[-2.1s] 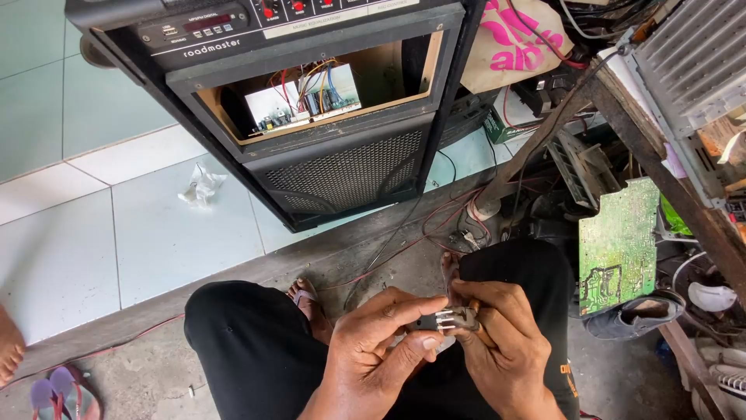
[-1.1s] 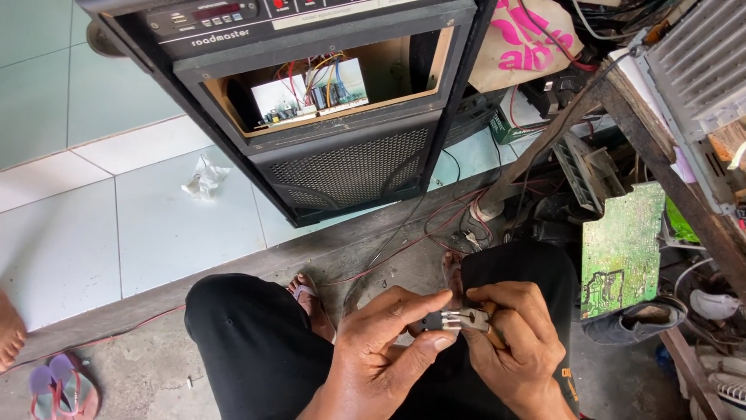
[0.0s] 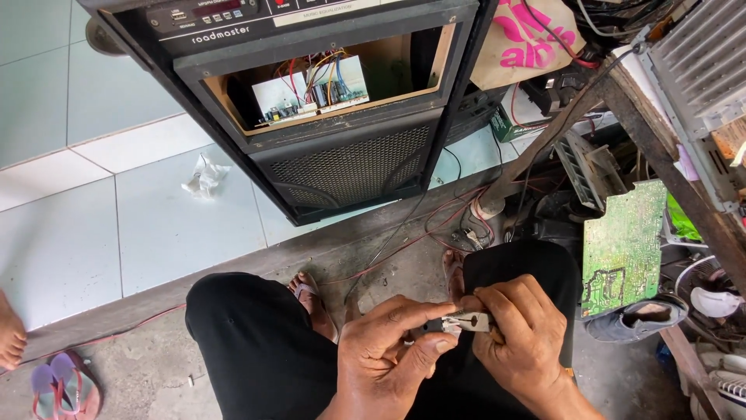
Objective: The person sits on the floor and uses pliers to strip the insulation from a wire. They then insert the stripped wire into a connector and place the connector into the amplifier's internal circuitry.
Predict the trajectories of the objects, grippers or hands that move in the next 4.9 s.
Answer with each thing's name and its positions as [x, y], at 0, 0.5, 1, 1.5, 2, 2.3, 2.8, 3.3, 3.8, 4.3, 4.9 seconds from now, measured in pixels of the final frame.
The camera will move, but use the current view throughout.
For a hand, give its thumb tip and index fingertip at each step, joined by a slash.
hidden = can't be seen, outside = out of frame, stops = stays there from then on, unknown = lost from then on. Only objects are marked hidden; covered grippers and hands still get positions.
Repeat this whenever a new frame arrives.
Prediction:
black three-legged transistor: [437, 325] [442, 328] [429, 329] [424, 330] [418, 326] [420, 328] [421, 330] [422, 331] [422, 330] [422, 331] [430, 343]
long-nose pliers with orange handles: [479, 322] [482, 323] [479, 319] [476, 320] [473, 326] [470, 327] [467, 327] [469, 326] [469, 326] [468, 327] [472, 339]
left hand: [448, 335]/[455, 307] [454, 341]/[461, 312] [450, 345]/[450, 304] [447, 340]/[447, 307] [436, 340]/[438, 305] [439, 343]/[438, 303] [443, 344]/[445, 304] [445, 344]/[442, 306] [445, 344]/[442, 306] [446, 344]/[443, 306] [445, 358]/[450, 320]
right hand: [482, 291]/[479, 295] [494, 303]/[481, 291] [502, 296]/[474, 270] [489, 287]/[476, 270] [469, 292]/[473, 271] [474, 291]/[471, 271] [471, 297]/[463, 271] [482, 298]/[464, 271] [476, 296]/[464, 272] [473, 296]/[464, 272] [471, 313]/[455, 297]

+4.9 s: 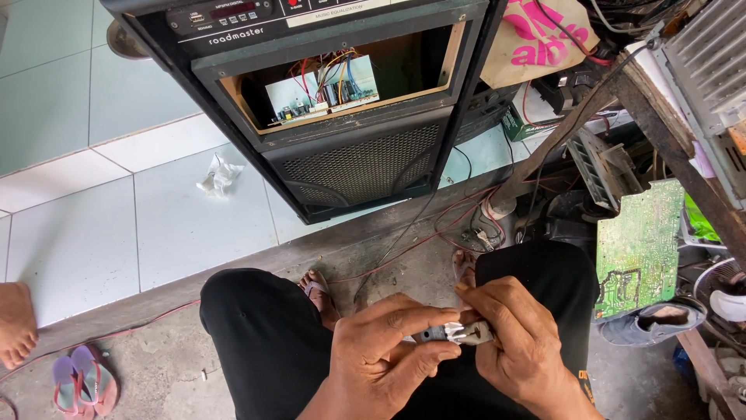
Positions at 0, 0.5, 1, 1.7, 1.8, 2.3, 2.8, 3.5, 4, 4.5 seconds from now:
black three-legged transistor: [437, 334] [441, 342] [438, 341] [438, 337] [439, 338] [435, 332] [432, 328] [436, 331] [439, 332] [450, 343]
left hand: [452, 348]/[457, 312] [453, 360]/[459, 319] [451, 360]/[461, 321] [453, 353]/[461, 310] [454, 354]/[461, 313] [451, 349]/[459, 309] [448, 341]/[457, 307] [455, 340]/[460, 318] [459, 341]/[467, 318] [465, 347]/[475, 334]
right hand: [478, 307]/[462, 292] [482, 319]/[458, 313] [474, 326]/[456, 328] [484, 308]/[464, 292] [490, 308]/[465, 291] [492, 304]/[463, 287] [495, 308]/[461, 287] [475, 311]/[453, 309] [475, 315]/[454, 311] [490, 325]/[465, 332]

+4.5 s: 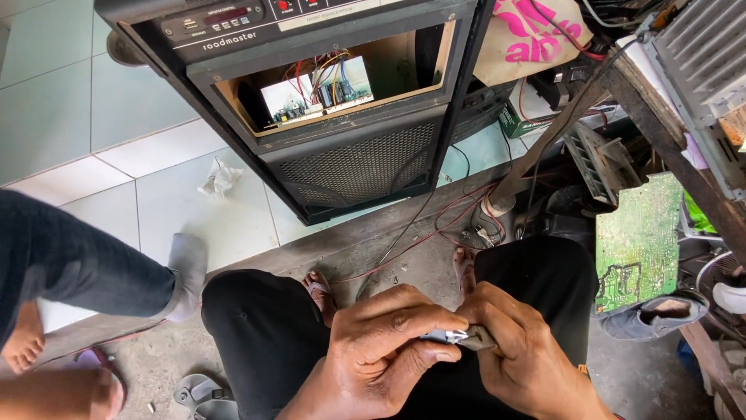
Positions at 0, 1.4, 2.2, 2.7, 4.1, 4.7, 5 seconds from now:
black three-legged transistor: [439, 335] [439, 327] [444, 334] [449, 334] [436, 303] [427, 301] [429, 307]
long-nose pliers with orange handles: [481, 338] [485, 331] [484, 335] [488, 334] [477, 324] stops
left hand: [454, 339]/[464, 326] [452, 336]/[468, 308] [448, 344]/[465, 314] [460, 339]/[470, 315] [424, 301]/[457, 288] [431, 310]/[450, 282] [433, 322]/[447, 286]
right hand: [484, 319]/[459, 327] [486, 314]/[458, 308] [477, 318]/[460, 320] [482, 309]/[464, 316] [491, 318]/[463, 290] [458, 322]/[453, 300] [463, 309]/[456, 282]

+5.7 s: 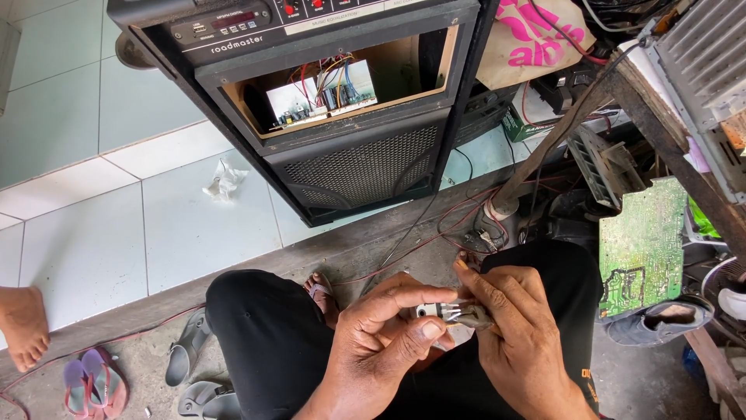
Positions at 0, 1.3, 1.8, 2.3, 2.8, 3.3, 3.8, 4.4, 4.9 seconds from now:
black three-legged transistor: [431, 310] [417, 310] [413, 310] [412, 307] [411, 310] [414, 309] [410, 308] [412, 314] [408, 318]
long-nose pliers with orange handles: [478, 316] [470, 316] [466, 316] [466, 315] [464, 317] [466, 318] [462, 316] [464, 328] [463, 325]
left hand: [436, 323]/[454, 294] [419, 318]/[444, 296] [413, 322]/[440, 296] [416, 320]/[437, 292] [413, 320]/[438, 298] [418, 320]/[439, 296] [416, 317]/[435, 293] [418, 322]/[440, 298] [418, 334]/[433, 301]
right hand: [480, 295]/[461, 263] [484, 312]/[443, 275] [478, 309]/[442, 272] [482, 310]/[444, 268] [484, 313]/[441, 273] [481, 313]/[440, 271] [473, 310]/[435, 272] [464, 315]/[438, 307] [472, 314]/[432, 288]

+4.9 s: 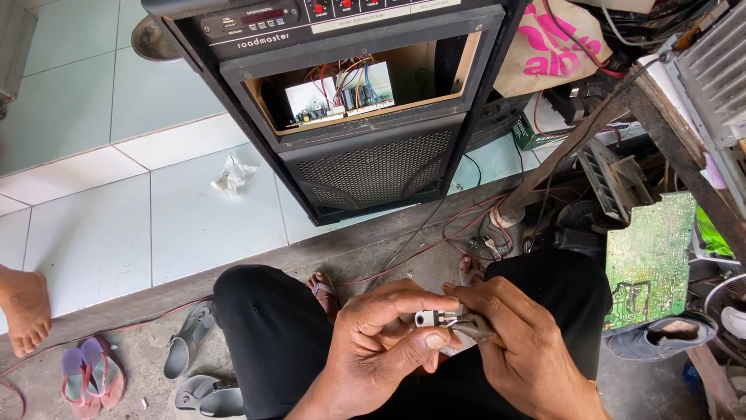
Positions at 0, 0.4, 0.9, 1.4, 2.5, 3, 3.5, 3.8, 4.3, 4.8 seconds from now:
black three-legged transistor: [429, 318] [429, 318] [428, 315] [427, 322] [323, 222] hidden hidden hidden hidden hidden
long-nose pliers with orange handles: [478, 328] [477, 330] [475, 326] [475, 326] [343, 245] [349, 261] [355, 269] [356, 278] [358, 293] [359, 293]
small green resistor: hidden hidden hidden hidden hidden [179, 238] [234, 234] [266, 211] [319, 157] [314, 160]
small green resistor: hidden hidden hidden hidden hidden [173, 247] [242, 246] [277, 231] [327, 189] [323, 193]
left hand: [439, 335]/[454, 302] [440, 330]/[457, 306] [437, 328]/[456, 303] [440, 334]/[456, 309] [313, 225]/[338, 217] [316, 241]/[327, 245] [317, 264]/[324, 270] [328, 263]/[333, 271] [351, 250]/[358, 258] [352, 252]/[360, 258]
right hand: [487, 318]/[449, 290] [494, 322]/[446, 288] [477, 310]/[451, 278] [484, 312]/[452, 297] [346, 272]/[350, 222] [218, 182]/[194, 197] [238, 206]/[206, 217] [298, 171]/[240, 180] [380, 109]/[284, 106] [376, 111]/[276, 109]

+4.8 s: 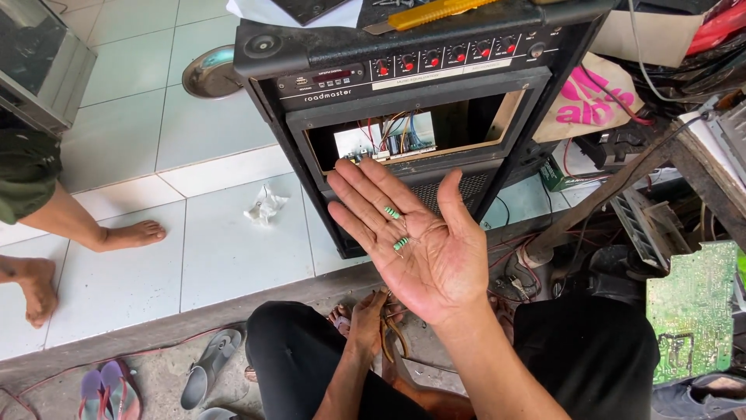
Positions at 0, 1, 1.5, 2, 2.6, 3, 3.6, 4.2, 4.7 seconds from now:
black three-legged transistor: hidden hidden [388, 292] [388, 288] [446, 295] [416, 279] [430, 292] [462, 325] [472, 330]
long-nose pliers with orange handles: [390, 331] [389, 330] [394, 334] [394, 330] [442, 327] [492, 351] [485, 353] [527, 345] [512, 337]
small green resistor: [393, 212] [430, 241] outside outside outside outside hidden hidden hidden
small green resistor: [401, 244] hidden hidden [364, 7] [364, 7] [364, 7] hidden hidden hidden
left hand: [385, 288]/[392, 295] [379, 288]/[389, 294] [387, 288]/[399, 297] [385, 283]/[395, 290] [439, 292]/[455, 300] [404, 276]/[423, 277] [417, 293]/[442, 277] [465, 335]/[473, 315] [487, 340]/[487, 317]
right hand: [454, 171]/[360, 165] [431, 236]/[415, 222] outside outside [434, 339]/[435, 303] [496, 333]/[461, 325] [468, 363]/[450, 326] [500, 356]/[492, 306] [539, 349]/[513, 293]

